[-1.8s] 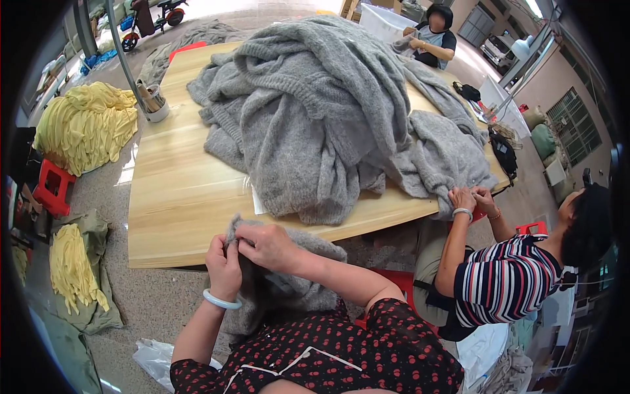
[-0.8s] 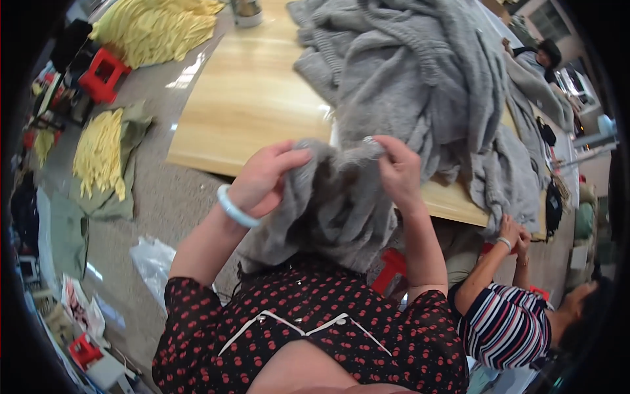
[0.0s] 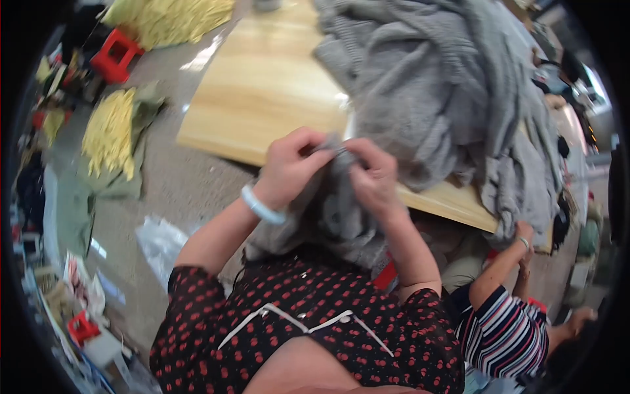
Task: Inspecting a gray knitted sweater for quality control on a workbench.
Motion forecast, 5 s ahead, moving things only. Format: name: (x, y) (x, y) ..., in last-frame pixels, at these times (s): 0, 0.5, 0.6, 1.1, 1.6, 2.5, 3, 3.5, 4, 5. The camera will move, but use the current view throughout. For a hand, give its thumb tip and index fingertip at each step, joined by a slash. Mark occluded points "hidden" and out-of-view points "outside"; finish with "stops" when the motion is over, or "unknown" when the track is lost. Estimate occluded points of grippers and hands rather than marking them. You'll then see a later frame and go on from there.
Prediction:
gray knitted sweater: (330, 212) (337, 225) (336, 220) (330, 217) (325, 221) (320, 212) (343, 224) (326, 210) (330, 211) (323, 212)
left hand: (325, 154)/(327, 148) (307, 171)/(308, 161) (306, 169)/(309, 159) (296, 158)/(304, 152) (291, 157)/(296, 152) (318, 144)/(325, 135) (314, 166)/(305, 148) (273, 169)/(277, 167) (262, 182)/(262, 180) (322, 155)/(322, 151)
right hand: (351, 162)/(339, 147) (326, 171)/(322, 162) (328, 165)/(324, 152) (322, 160)/(309, 148) (317, 157)/(308, 150) (342, 154)/(336, 140) (321, 153)/(321, 144) (337, 156)/(333, 149) (359, 168)/(356, 159) (334, 155)/(334, 147)

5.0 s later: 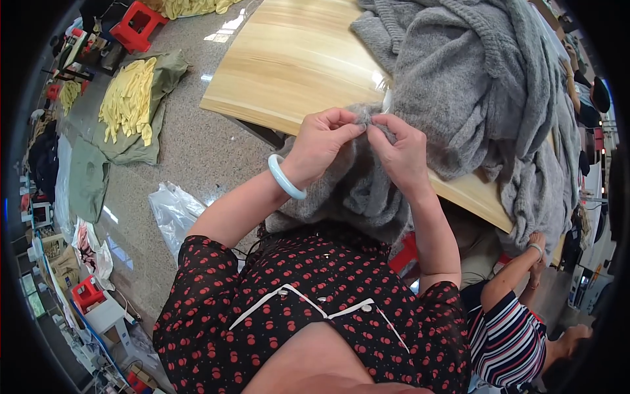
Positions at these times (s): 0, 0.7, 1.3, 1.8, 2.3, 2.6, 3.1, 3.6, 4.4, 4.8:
gray knitted sweater: (354, 187) (358, 177) (374, 176) (365, 181) (353, 184) (352, 188) (353, 184) (352, 182) (344, 185) (343, 186)
left hand: (361, 127)/(362, 122) (333, 144)/(339, 140) (327, 157)/(319, 152) (369, 121)/(373, 118) (360, 120)/(370, 113) (355, 129)/(359, 116) (351, 133)/(359, 121) (353, 124)/(360, 116) (348, 125)/(355, 112) (353, 121)/(358, 113)
right hand: (374, 128)/(374, 120) (423, 140)/(417, 126) (430, 133)/(429, 129) (407, 130)/(402, 116) (384, 129)/(379, 117) (376, 131)/(372, 119) (377, 130)/(362, 111) (381, 125)/(370, 111) (375, 128)/(369, 113) (378, 130)/(370, 115)

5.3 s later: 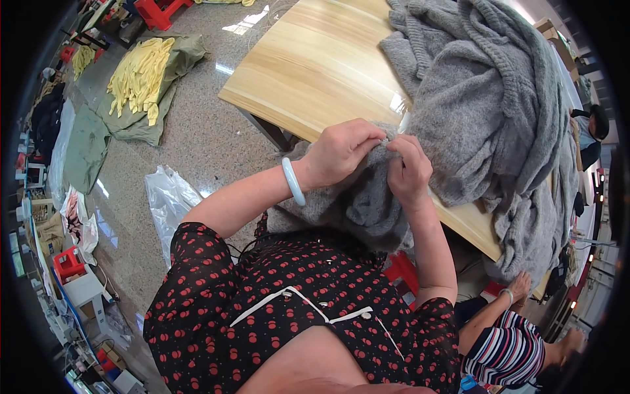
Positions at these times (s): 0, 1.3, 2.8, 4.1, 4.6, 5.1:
left hand: (375, 142)/(381, 135) (376, 149)/(382, 139) (352, 140)/(338, 133) (351, 141)/(346, 137) (334, 165)/(332, 170) (312, 194)/(306, 188)
right hand: (401, 154)/(393, 142) (398, 154)/(392, 146) (390, 148)/(388, 135) (397, 166)/(397, 162) (424, 176)/(421, 156) (386, 190)/(393, 164)

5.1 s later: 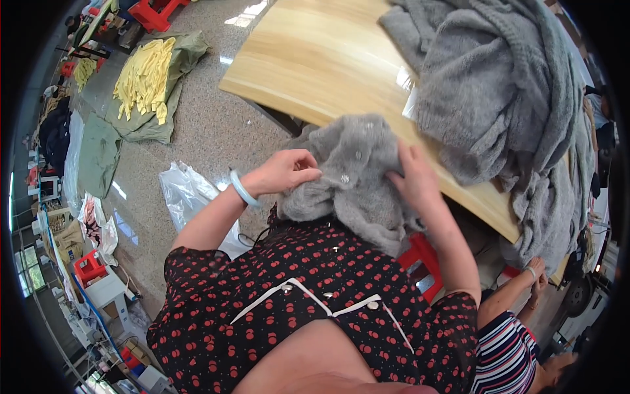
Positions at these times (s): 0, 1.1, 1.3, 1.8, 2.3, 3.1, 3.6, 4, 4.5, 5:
gray knitted sweater: (354, 179) (421, 100) (465, 119) hidden outside hidden hidden hidden hidden hidden
gray knitted sweater: (492, 67) (492, 67) (492, 67) (492, 67) (492, 67) (492, 67) (492, 67) (492, 67) (505, 87) (495, 99)
left hand: (320, 180)/(314, 175) (435, 115)/(440, 79) (430, 101)/(431, 94) (297, 106)/(291, 97) (321, 96)/(318, 90) (311, 103)/(306, 97) (306, 99)/(301, 90) (303, 97)/(299, 89) (384, 72)/(388, 78) (446, 95)/(452, 94)
right hand: (396, 173)/(401, 145) (420, 127)/(409, 103) (535, 134)/(514, 94) unknown

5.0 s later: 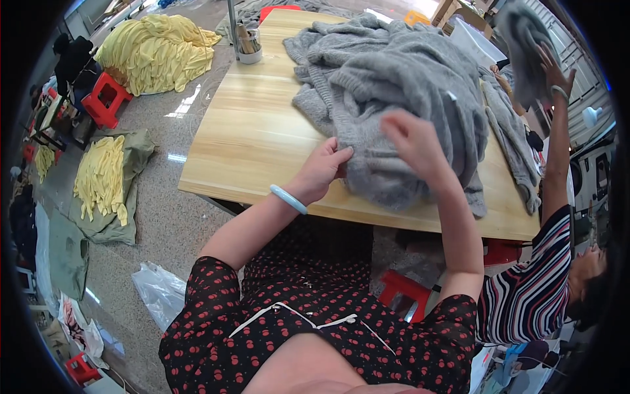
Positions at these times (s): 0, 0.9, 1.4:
gray knitted sweater: (394, 133) (446, 139) (369, 181)
left hand: (354, 148)/(359, 145) (314, 71)/(319, 76) unknown
right hand: (387, 128)/(384, 122) (570, 61)/(551, 53) unknown

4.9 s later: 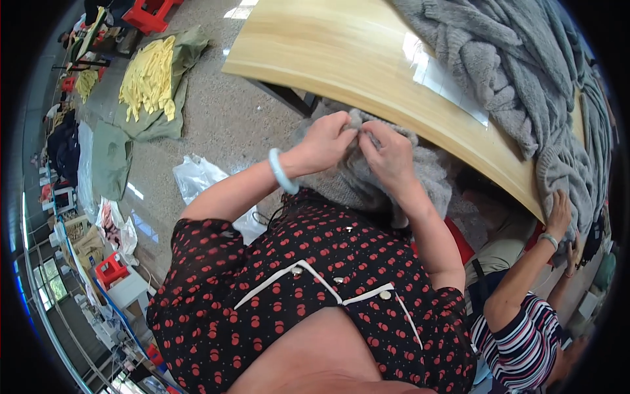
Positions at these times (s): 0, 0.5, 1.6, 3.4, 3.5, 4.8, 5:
left hand: (355, 131)/(348, 128) (325, 134)/(319, 127) (366, 115)/(375, 110) (341, 123)/(345, 119) (341, 122)/(345, 118) (354, 117)/(352, 110) (351, 124)/(350, 117)
right hand: (362, 136)/(365, 129) (394, 162)/(385, 151) (387, 129)/(381, 116) (364, 125)/(357, 113) (365, 124)/(357, 112) (374, 111)/(368, 100) (373, 120)/(367, 108)

